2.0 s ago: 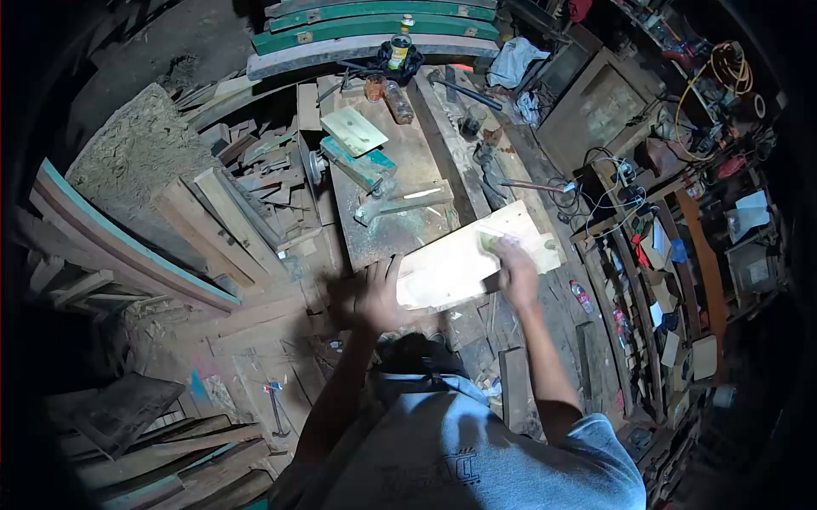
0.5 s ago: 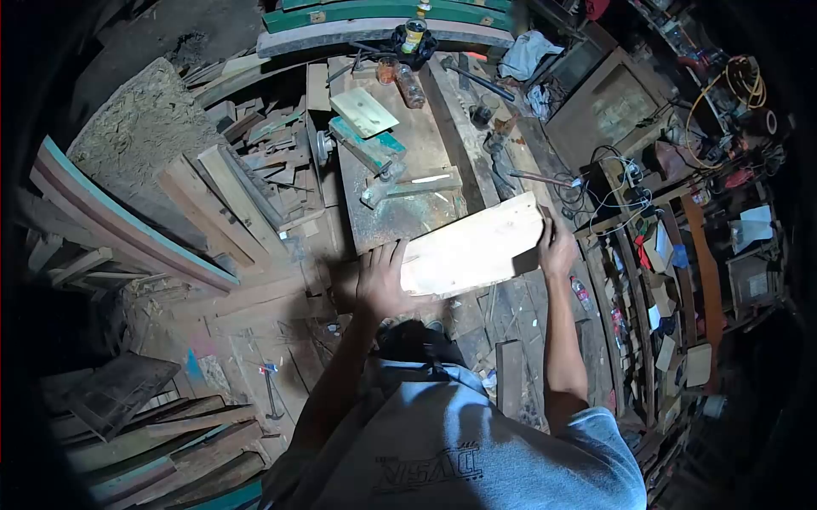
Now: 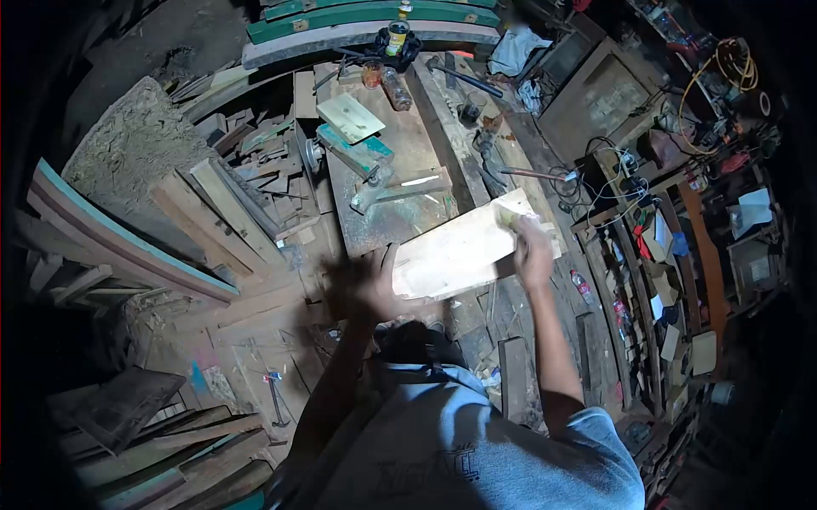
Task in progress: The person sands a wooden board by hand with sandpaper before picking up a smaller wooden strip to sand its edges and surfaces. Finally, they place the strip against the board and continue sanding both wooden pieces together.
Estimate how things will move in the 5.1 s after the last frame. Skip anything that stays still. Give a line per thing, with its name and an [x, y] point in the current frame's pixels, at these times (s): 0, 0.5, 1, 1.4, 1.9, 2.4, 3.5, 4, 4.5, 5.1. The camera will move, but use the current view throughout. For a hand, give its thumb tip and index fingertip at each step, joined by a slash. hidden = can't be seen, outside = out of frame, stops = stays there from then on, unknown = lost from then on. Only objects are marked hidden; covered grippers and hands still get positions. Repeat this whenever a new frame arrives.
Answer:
short pale pinkish wooden board: [442, 256] [444, 256] [443, 253] [441, 253] [440, 253] [445, 254] [454, 249] [469, 248] [490, 251] [499, 246]
folded sheet of sandpaper: [512, 221] [497, 224] [523, 207] [468, 240] [480, 236] [480, 239] [565, 329] [553, 349] [544, 386] hidden
left hand: [423, 302]/[395, 245] [423, 296]/[400, 248] [427, 301]/[399, 243] [429, 302]/[402, 247] [422, 297]/[398, 245] [427, 300]/[414, 252] [420, 300]/[395, 246] [417, 280]/[398, 238] [502, 223]/[466, 197] [473, 278]/[462, 237]
right hand: [517, 235]/[516, 219] [506, 238]/[502, 225] [527, 221]/[523, 209] [480, 258]/[472, 241] [492, 252]/[484, 237] [489, 256]/[484, 241] [569, 328]/[567, 329] [555, 345]/[554, 349] [543, 385]/[546, 386] [549, 356]/[548, 359]

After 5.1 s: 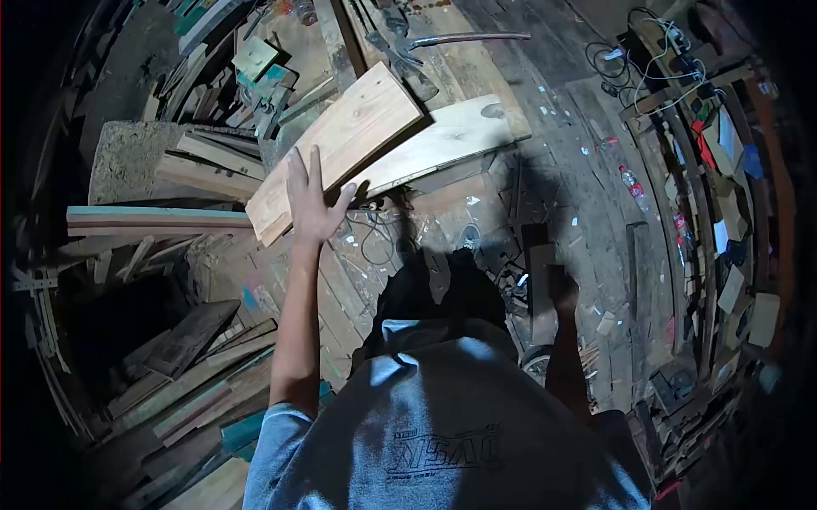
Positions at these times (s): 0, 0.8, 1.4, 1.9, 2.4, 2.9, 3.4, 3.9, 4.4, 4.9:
short pale pinkish wooden board: [332, 148] [313, 157] [317, 206] [324, 205] [325, 197] [322, 171] [322, 165] [310, 175] [270, 187] [254, 192]
folded sheet of sandpaper: hidden hidden [381, 162] [375, 143] [383, 133] [381, 106] [382, 100] [319, 142] [295, 193] [289, 184]
left hand: [351, 184]/[313, 145] [473, 143]/[471, 115] [351, 172]/[324, 148] [320, 258]/[283, 223] [296, 262]/[296, 216] [276, 225]/[283, 193] [290, 218]/[276, 202] [299, 209]/[287, 191] [290, 203]/[290, 199] [291, 204]/[294, 199]
right hand: [555, 276]/[554, 280] [536, 252]/[540, 250] [393, 161]/[399, 154] [379, 137]/[386, 129] [393, 123]/[399, 99] [374, 159]/[379, 88] [378, 114]/[383, 83] [331, 169]/[317, 147] [323, 207]/[292, 187] [312, 202]/[287, 184]

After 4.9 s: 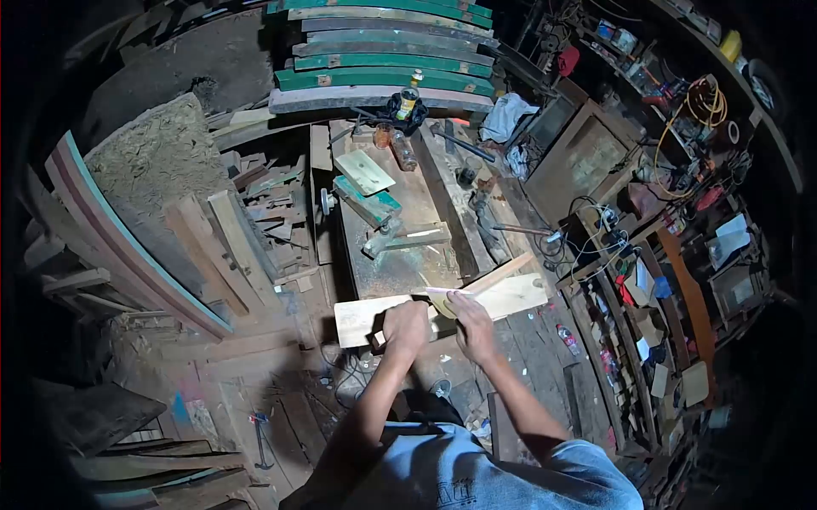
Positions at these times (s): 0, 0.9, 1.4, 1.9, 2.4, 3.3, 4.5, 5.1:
folded sheet of sandpaper: [443, 302] [470, 310] [473, 282] [481, 281] [492, 282] [476, 291] [505, 262] [474, 289]
left hand: [420, 321]/[419, 318] [432, 310]/[429, 306] [448, 307]/[437, 300] [441, 303]/[434, 300] [445, 306]/[439, 304] [446, 311]/[434, 305] stops
right hand: [461, 321]/[448, 301] [486, 311]/[482, 299] [488, 299]/[476, 282] [492, 297]/[482, 285] [501, 298]/[495, 287] [490, 305]/[480, 294] [510, 268]/[503, 259] [491, 295]/[479, 288]

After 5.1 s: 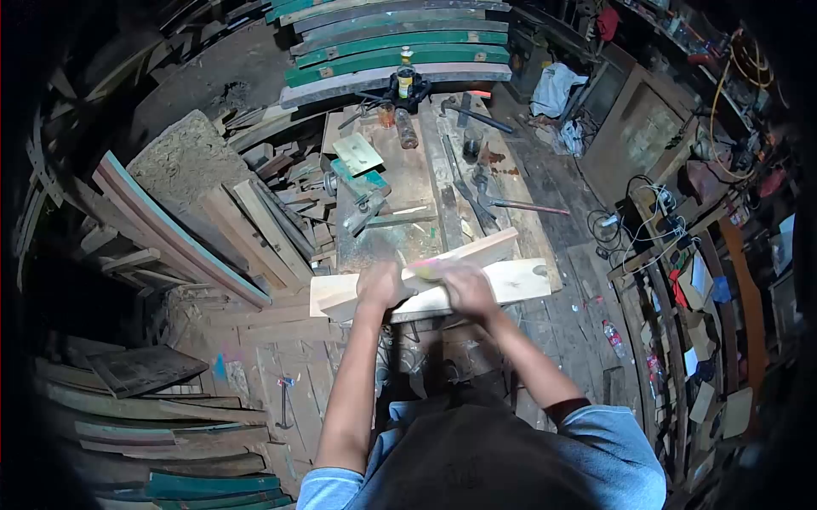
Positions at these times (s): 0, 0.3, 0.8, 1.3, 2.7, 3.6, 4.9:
short pale pinkish wooden board: [420, 277] [420, 275] [422, 277] [418, 276] [403, 284] [407, 285] [418, 280]
folded sheet of sandpaper: [430, 270] [477, 240] [429, 267] [438, 261] [373, 292] [370, 294] [502, 233]
left hand: [410, 291]/[394, 281] [412, 291]/[395, 280] [407, 292]/[392, 284] [410, 291]/[397, 282] [360, 301]/[358, 302] [359, 302]/[358, 304] [370, 306]/[365, 295]
right hand: [450, 279]/[437, 270] [486, 256]/[477, 242] [451, 278]/[442, 267] [457, 273]/[444, 264] [392, 305]/[379, 293] [387, 311]/[375, 299] [509, 243]/[504, 232]

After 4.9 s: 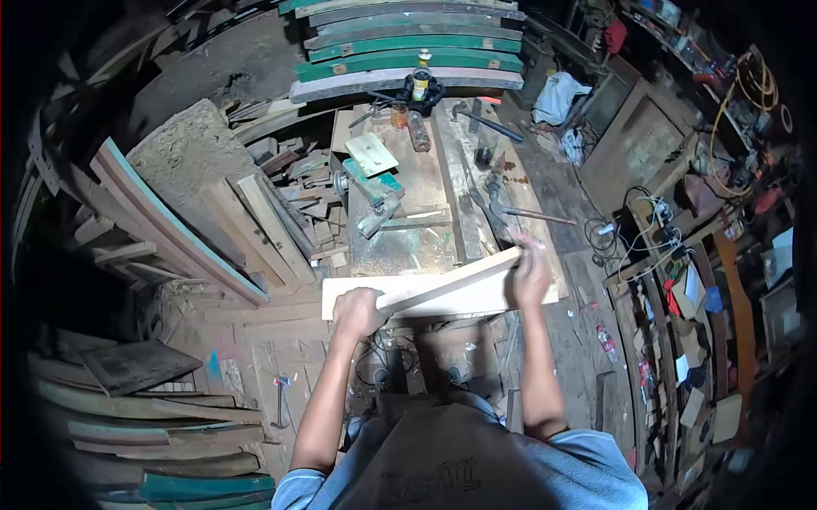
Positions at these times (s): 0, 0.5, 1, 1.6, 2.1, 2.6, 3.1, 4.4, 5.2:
folded sheet of sandpaper: [521, 242] [498, 248] [502, 245] [437, 293] [448, 284] [463, 267] [461, 276] [437, 279] [431, 283]
left hand: [388, 311]/[382, 300] [387, 313]/[381, 297] [411, 306]/[401, 291] [412, 303]/[402, 292] [416, 303]/[403, 291] [416, 305]/[400, 290] [414, 300]/[404, 294] [403, 296]/[403, 298] [404, 296]/[402, 299]
right hand: [528, 253]/[522, 242] [508, 262]/[503, 250] [514, 262]/[507, 249] [459, 298]/[445, 289] [469, 287]/[456, 277] [477, 278]/[465, 269] [475, 288]/[461, 278] [457, 294]/[448, 280] [456, 304]/[442, 286]

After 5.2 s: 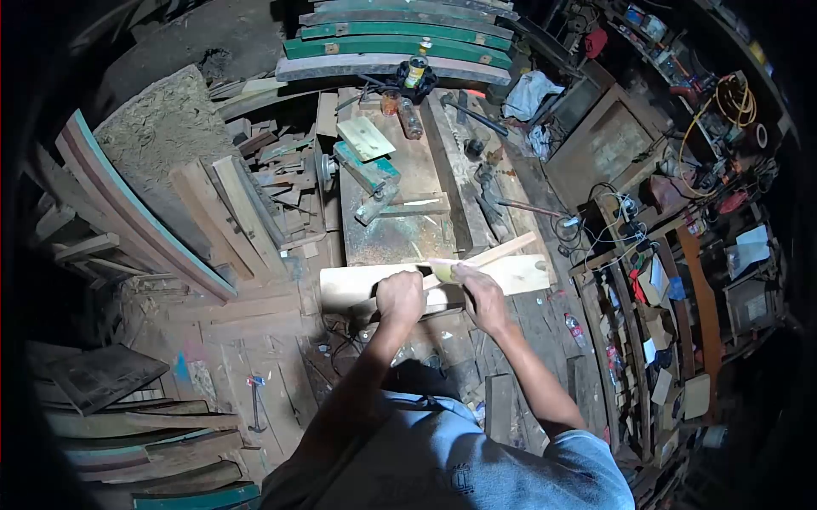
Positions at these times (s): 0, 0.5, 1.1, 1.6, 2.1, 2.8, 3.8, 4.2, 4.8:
short pale pinkish wooden board: [444, 275] [446, 274] [443, 273] [443, 274] [442, 275] [452, 271] [463, 268] [466, 267] [469, 265]
folded sheet of sandpaper: [446, 270] [440, 272] [523, 243] [522, 242] [523, 242] [568, 259] [533, 276] [524, 273] [519, 271]
left hand: [414, 285]/[410, 288] [413, 284]/[412, 287] [412, 283]/[410, 286] [413, 283]/[411, 287] [414, 279]/[413, 285] [429, 288]/[419, 278] [478, 294]/[464, 251] [515, 279]/[502, 240] [537, 269]/[511, 234]
right hand: [470, 290]/[458, 273] [465, 283]/[453, 268] [527, 245]/[523, 235] [525, 245]/[520, 235] [524, 249]/[519, 235] [568, 264]/[569, 265] [517, 254]/[524, 230] [512, 252]/[516, 231] [511, 250]/[515, 235]

